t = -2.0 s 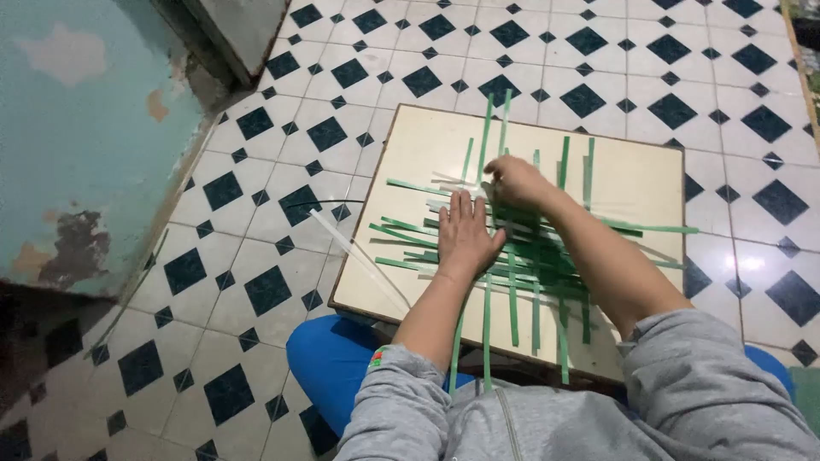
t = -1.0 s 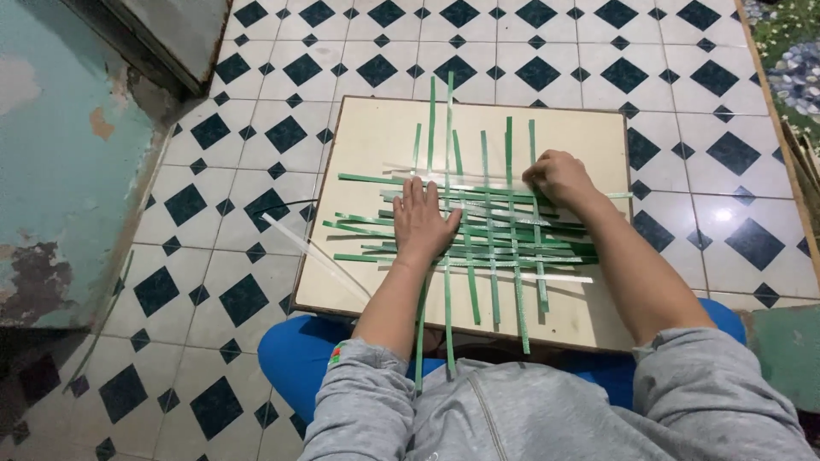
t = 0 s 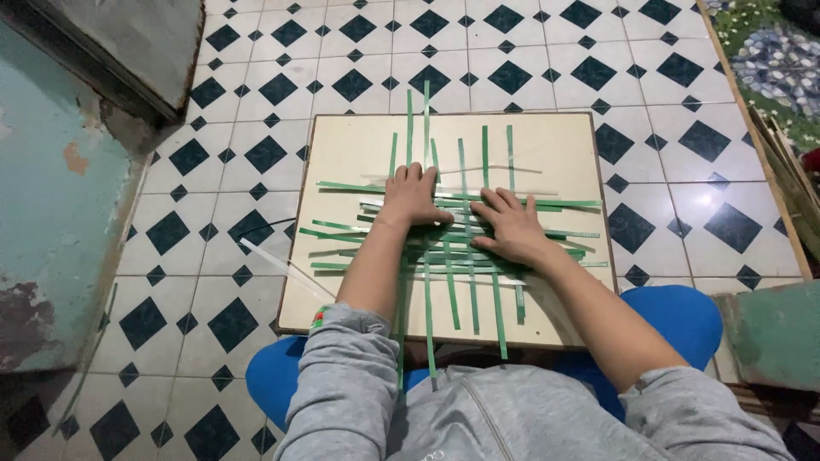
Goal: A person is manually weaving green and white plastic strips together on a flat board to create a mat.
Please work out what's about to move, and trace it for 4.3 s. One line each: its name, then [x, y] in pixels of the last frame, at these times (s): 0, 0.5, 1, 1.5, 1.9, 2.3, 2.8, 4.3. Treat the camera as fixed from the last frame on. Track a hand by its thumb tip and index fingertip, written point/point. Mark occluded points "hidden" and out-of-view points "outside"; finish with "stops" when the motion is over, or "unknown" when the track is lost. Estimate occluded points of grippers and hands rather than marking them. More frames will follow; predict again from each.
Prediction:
translucent white plastic strip: [290, 270] [290, 270] [290, 270] [290, 270] [290, 270] [290, 270] [290, 270] [382, 148]
left hand: [458, 220]/[434, 175] [457, 218]/[431, 185] [459, 217]/[427, 178] [461, 215]/[427, 177] [461, 211]/[427, 176] [452, 202]/[423, 163] [319, 298]/[272, 295] [388, 199]/[396, 199]
right hand: [472, 241]/[468, 205] [468, 224]/[467, 200] [428, 178]/[432, 175] [491, 260]/[479, 223] [481, 279]/[463, 229] [482, 274]/[470, 214] [521, 261]/[509, 213] [517, 177]/[499, 174]

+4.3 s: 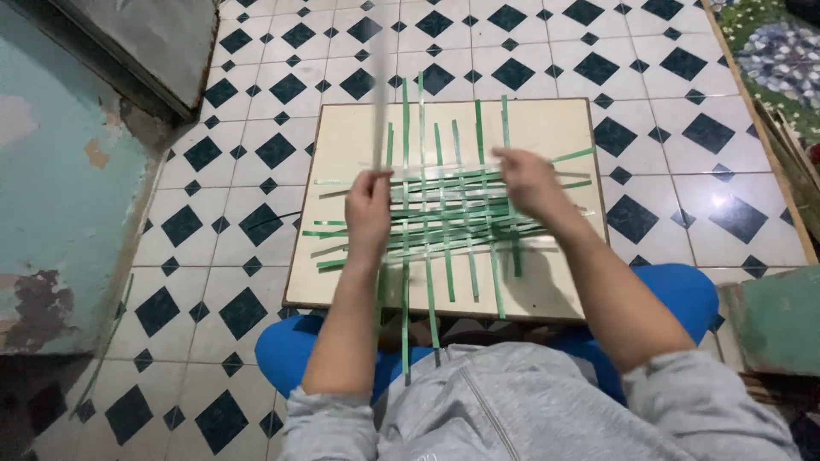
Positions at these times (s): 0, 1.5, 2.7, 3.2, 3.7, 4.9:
translucent white plastic strip: [381, 128] [546, 171] [546, 174] [540, 173] [610, 135] [555, 157]
left hand: [387, 178]/[394, 177] [447, 215]/[447, 208] [473, 219]/[459, 186] [473, 219]/[459, 187] [473, 217]/[458, 186] [506, 223]/[491, 180]
right hand: [509, 159]/[493, 157] [520, 173]/[515, 163] [520, 175]/[520, 173] [513, 167]/[511, 161] [563, 134]/[559, 129] [539, 162]/[533, 156]

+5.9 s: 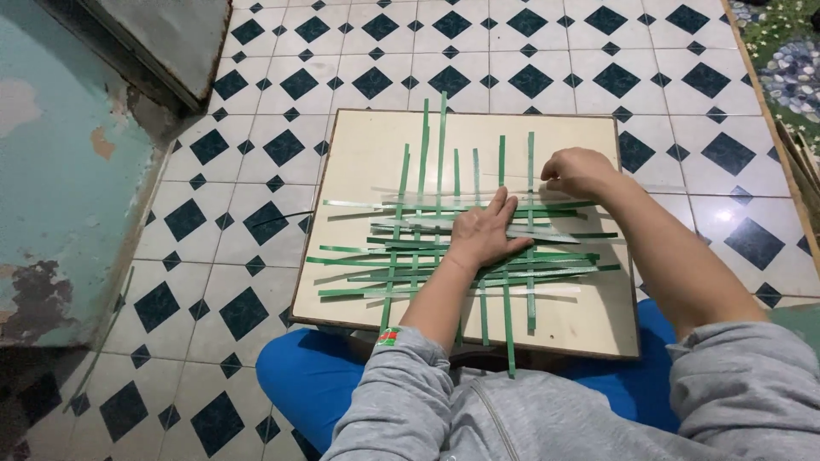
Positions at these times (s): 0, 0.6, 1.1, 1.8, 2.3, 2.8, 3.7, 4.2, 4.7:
translucent white plastic strip: [602, 190] [592, 183] [589, 184] [588, 182] [580, 183] [579, 178] [586, 184] stops
right hand: [549, 185]/[542, 180] [533, 183]/[532, 181] [529, 184]/[529, 185] [523, 184]/[517, 178] [528, 188]/[523, 185] [559, 177]/[568, 178] [537, 253]/[536, 237] [543, 261]/[556, 247] [522, 260]/[538, 246]

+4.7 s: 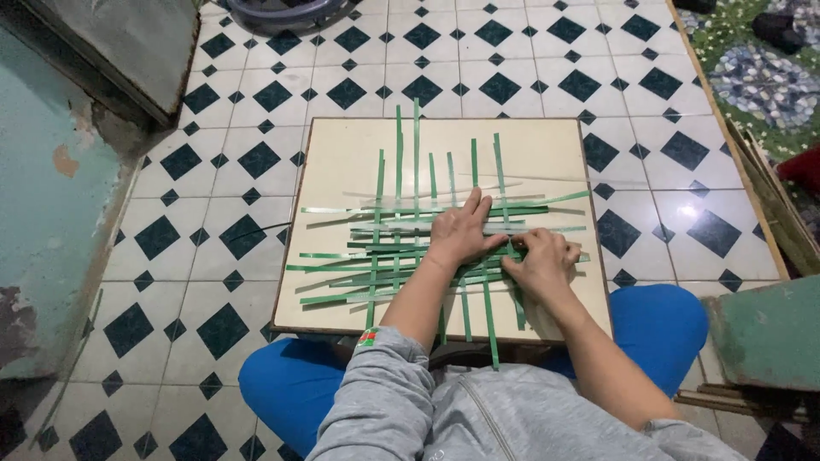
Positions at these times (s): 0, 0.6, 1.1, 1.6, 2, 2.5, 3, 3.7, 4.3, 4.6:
left hand: [508, 234]/[489, 197] [507, 234]/[488, 198] [512, 236]/[488, 199] [508, 235]/[486, 198] [504, 229]/[487, 195] [494, 221]/[487, 197] [497, 229]/[488, 198] [510, 234]/[486, 199] stops
right hand: [501, 257]/[515, 243] [505, 268]/[512, 243] [524, 266]/[497, 207] [511, 265]/[491, 205] [533, 278]/[509, 229] [511, 281]/[482, 216] [507, 283]/[482, 216] [502, 180]/[503, 172] [509, 180]/[511, 181] [510, 172]/[511, 164]

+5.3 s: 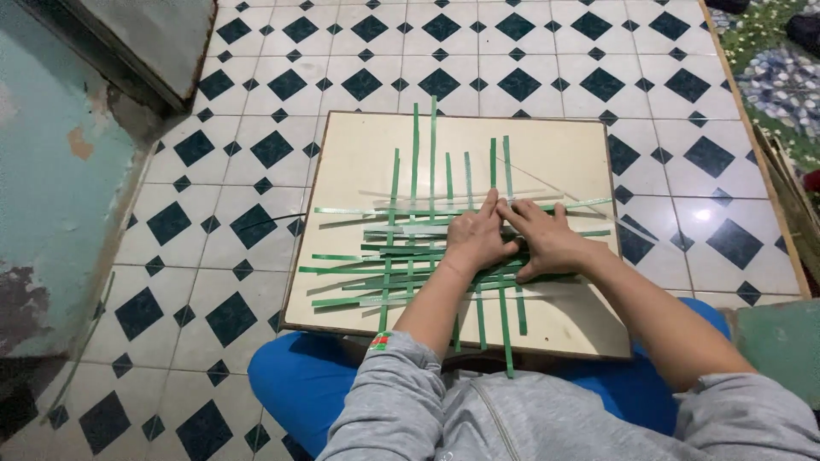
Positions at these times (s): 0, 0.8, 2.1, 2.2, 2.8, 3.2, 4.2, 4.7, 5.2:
translucent white plastic strip: [580, 202] [580, 202] [627, 166] [626, 163] [595, 193] [587, 169] [565, 190] [555, 196] [552, 219]
left hand: [519, 241]/[500, 203] [524, 243]/[500, 205] [526, 245]/[504, 203] [526, 243]/[504, 203] [523, 244]/[502, 202] [525, 243]/[502, 202] [530, 244]/[503, 205] [530, 246]/[504, 204] [535, 246]/[493, 233]
right hand: [519, 279]/[495, 203] [523, 285]/[495, 208] [549, 171]/[546, 167] [540, 174]/[537, 171] [507, 188]/[503, 183] [518, 155]/[513, 148] [489, 186]/[480, 180] [486, 186]/[476, 165] [478, 181]/[473, 168]

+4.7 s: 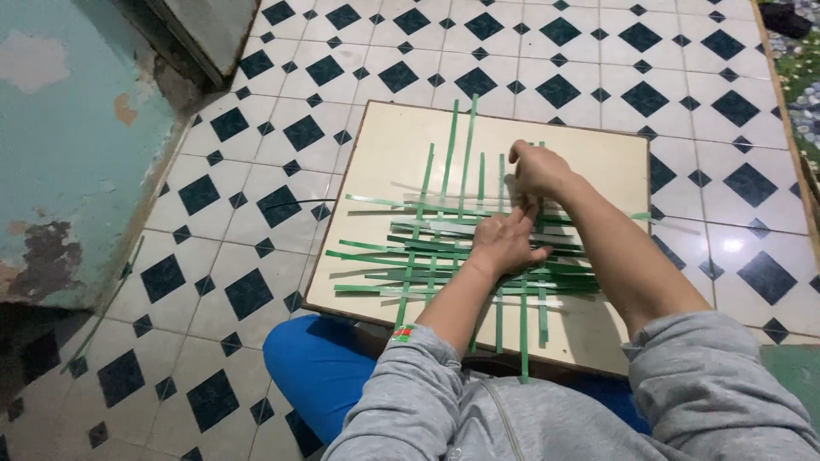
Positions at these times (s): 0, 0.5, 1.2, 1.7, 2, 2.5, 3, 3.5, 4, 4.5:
translucent white plastic strip: [589, 202] [585, 224] [582, 223] [580, 218] [576, 208] [574, 198] [557, 192] [549, 200] [542, 200] [540, 186]
left hand: [558, 251]/[534, 206] [563, 251]/[520, 234] [552, 251]/[516, 236] [559, 247]/[519, 232] [553, 248]/[516, 231] [556, 246]/[517, 229] [558, 245]/[531, 207] [553, 246]/[530, 206] [549, 243]/[519, 237] [542, 232]/[524, 236]
right hand: [518, 186]/[510, 164] [512, 180]/[507, 166] [514, 170]/[517, 147] [515, 173]/[524, 143] [502, 184]/[500, 155] [502, 183]/[501, 182] [528, 177]/[525, 172] [540, 197]/[541, 192] [468, 188]/[461, 170] [450, 183]/[449, 181]

